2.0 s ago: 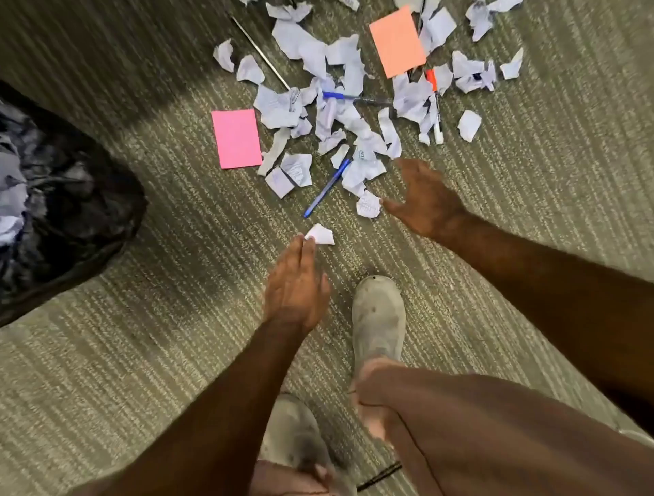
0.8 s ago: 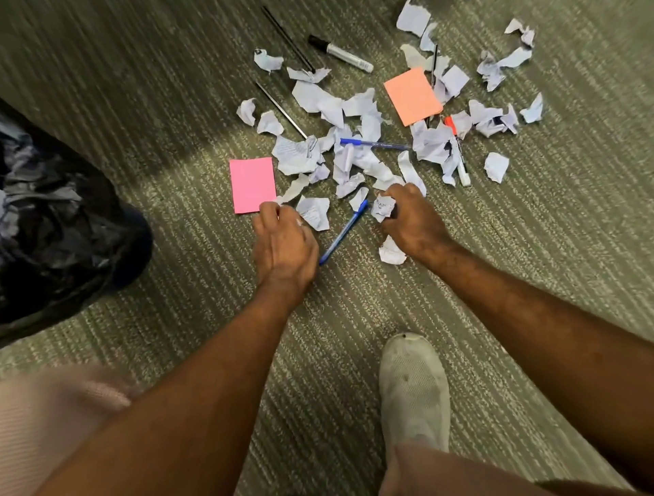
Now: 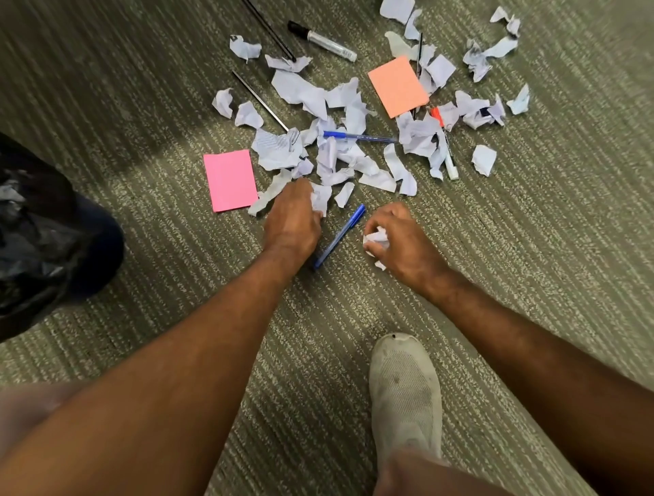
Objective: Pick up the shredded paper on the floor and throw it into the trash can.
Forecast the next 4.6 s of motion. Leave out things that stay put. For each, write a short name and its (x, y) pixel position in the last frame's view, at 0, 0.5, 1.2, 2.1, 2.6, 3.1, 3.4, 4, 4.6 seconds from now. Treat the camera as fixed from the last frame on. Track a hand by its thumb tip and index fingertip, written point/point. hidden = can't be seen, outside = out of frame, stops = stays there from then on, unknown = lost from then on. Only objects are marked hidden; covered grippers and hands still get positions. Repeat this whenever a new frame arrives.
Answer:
handful of white paper scraps: (315, 197) (288, 185) (285, 170) (310, 185) (290, 182) (221, 133) outside outside outside
handful of white paper scraps: (377, 241) (400, 173) (340, 176) (359, 179) (337, 190) (317, 134) outside outside outside
left hand: (318, 210)/(310, 189) (285, 200)/(285, 171) (277, 186)/(289, 155) (318, 198)/(313, 201) (291, 199)/(289, 195) (226, 137)/(215, 126) outside outside outside
right hand: (364, 246)/(365, 237) (380, 183)/(403, 154) (335, 193)/(333, 160) (343, 179)/(352, 162) (334, 201)/(342, 188) (292, 141)/(300, 139) (8, 29)/(18, 26) outside outside

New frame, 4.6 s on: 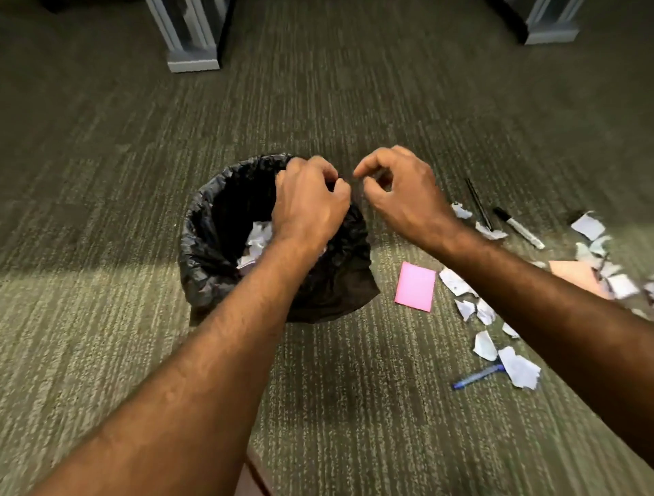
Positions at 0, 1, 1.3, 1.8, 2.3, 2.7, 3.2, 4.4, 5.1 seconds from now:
handful of white paper scraps: (484, 346) (490, 339) (491, 342) (471, 309) (466, 308) (465, 281) (466, 285) (492, 310) (489, 331)
handful of white paper scraps: (519, 368) (522, 367) (525, 365) (523, 332) (524, 328) (552, 311) (539, 291) (520, 275) (507, 281)
left hand: (339, 178)/(337, 178) (497, 359)/(503, 344) (498, 353)/(500, 349) (480, 316)/(471, 298) (465, 313)/(464, 302) (465, 289)/(463, 267) (461, 289)/(460, 276) (484, 305)/(493, 292) (477, 333)/(508, 317)
right hand: (370, 182)/(359, 177) (516, 383)/(526, 359) (522, 373)/(526, 367) (507, 338)/(513, 317) (522, 329)/(523, 326) (558, 296)/(553, 305) (526, 298)/(539, 294) (510, 284)/(515, 273) (510, 294)/(488, 275)

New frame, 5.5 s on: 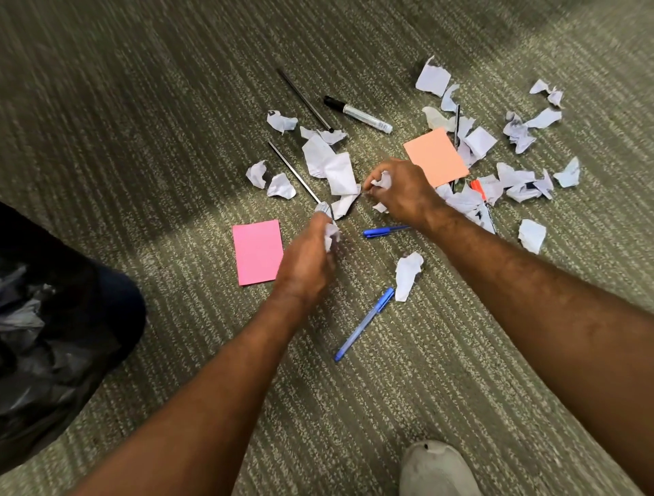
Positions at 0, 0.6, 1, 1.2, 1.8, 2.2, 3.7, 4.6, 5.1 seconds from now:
handful of white paper scraps: (329, 231) (326, 225) (293, 205) (275, 183) (291, 180) (321, 169) (211, 142) outside outside
handful of white paper scraps: (381, 186) (353, 194) (374, 179) (408, 170) (398, 184) (420, 183) (309, 132) outside (8, 290)
left hand: (330, 238)/(330, 228) (331, 227)/(324, 216) (310, 192)/(292, 191) (297, 186)/(276, 179) (296, 187)/(301, 164) (314, 187)/(329, 148) (121, 124)/(123, 175) outside outside
right hand: (375, 189)/(364, 187) (353, 209)/(342, 180) (371, 179)/(372, 177) (402, 171)/(414, 164) (403, 187)/(397, 175) (422, 184)/(421, 171) (209, 139)/(237, 152) outside outside

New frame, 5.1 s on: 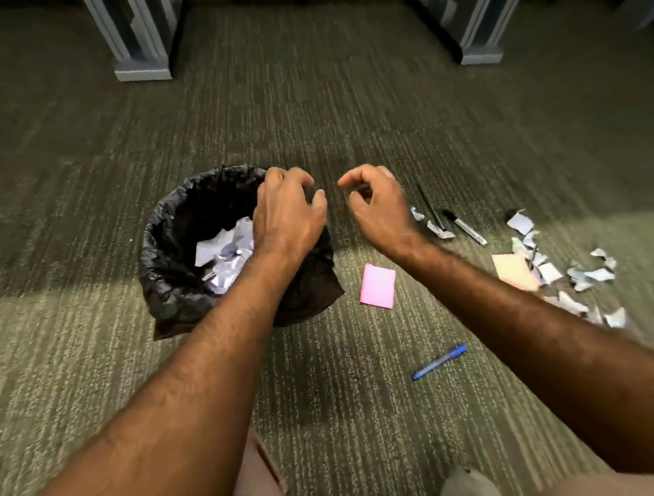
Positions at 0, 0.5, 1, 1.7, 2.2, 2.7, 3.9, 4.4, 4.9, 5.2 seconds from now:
handful of white paper scraps: hidden hidden (534, 315) (534, 315) (542, 314) (537, 308) (545, 358) (516, 310) (455, 252) (450, 232)
handful of white paper scraps: (583, 351) (583, 351) (583, 351) (583, 351) (601, 329) (564, 309) (587, 324) (567, 327) (556, 329) (559, 329)
left hand: (318, 189)/(310, 183) (493, 266)/(487, 253) (532, 327)/(521, 300) (549, 331)/(543, 293) (521, 315)/(538, 308) (523, 313)/(536, 309) (544, 362)/(550, 348) (516, 317)/(526, 315) (451, 258)/(461, 250) (443, 237)/(452, 221)
right hand: (358, 197)/(340, 187) (527, 287)/(515, 277) (575, 337)/(584, 317) (578, 351)/(595, 327) (593, 333)/(602, 315) (558, 310)/(568, 299) (605, 314)/(592, 320) (560, 327)/(578, 333) (557, 333)/(564, 326) (561, 330)/(557, 311)

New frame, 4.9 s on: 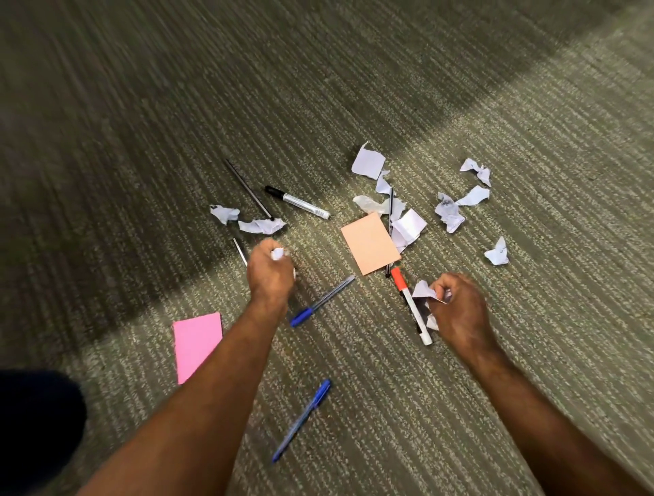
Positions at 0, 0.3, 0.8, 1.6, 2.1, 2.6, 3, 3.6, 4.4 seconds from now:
handful of white paper scraps: (278, 255) (267, 225) (267, 224) (219, 209) (240, 207) (338, 210) (361, 206) (361, 193) (375, 188)
handful of white paper scraps: (431, 295) (434, 291) (436, 295) (454, 312) (451, 289) (410, 229) (408, 236) (409, 236) (436, 253)
left hand: (279, 262)/(286, 247) (260, 236)/(266, 206) (253, 244)/(269, 216) (226, 216)/(214, 209) (243, 208)/(234, 206) (345, 201)/(346, 216) (365, 211)/(358, 197) (363, 194)/(361, 188) (374, 187)/(367, 181)
right hand: (431, 302)/(433, 297) (433, 298)/(425, 273) (429, 296)/(428, 293) (453, 316)/(440, 289) (446, 291)/(434, 282) (392, 228)/(415, 208) (404, 237)/(415, 221) (403, 247)/(408, 215) (439, 260)/(439, 240)

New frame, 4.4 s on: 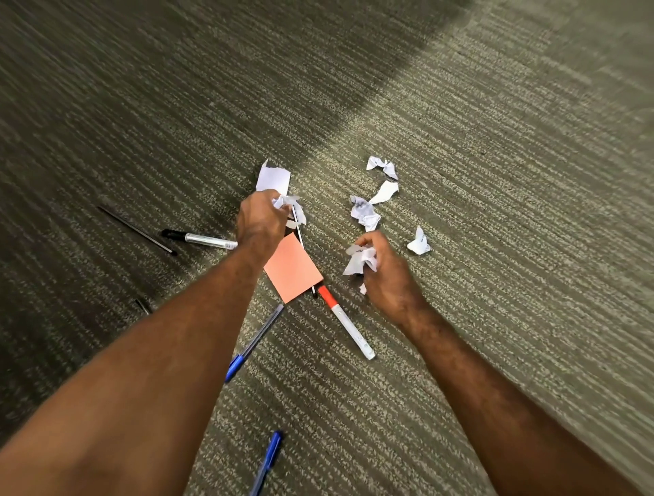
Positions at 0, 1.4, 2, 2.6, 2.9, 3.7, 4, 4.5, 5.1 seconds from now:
handful of white paper scraps: (286, 206) (346, 216) (313, 231) (295, 243) (294, 241) (268, 247) (237, 240) outside hidden
handful of white paper scraps: (361, 259) (386, 200) (388, 180) (373, 185) (369, 212) (377, 210) (333, 206) (17, 274) hidden
left hand: (285, 205)/(277, 200) (347, 220)/(343, 201) (318, 234)/(316, 219) (300, 246)/(298, 230) (301, 245)/(301, 224) (274, 250)/(276, 232) (237, 244)/(238, 229) outside unknown
right hand: (366, 266)/(361, 245) (400, 219)/(391, 178) (395, 187)/(396, 158) (387, 195)/(377, 164) (370, 232)/(375, 199) (391, 200)/(391, 200) (327, 214)/(331, 188) outside/(16, 262) unknown

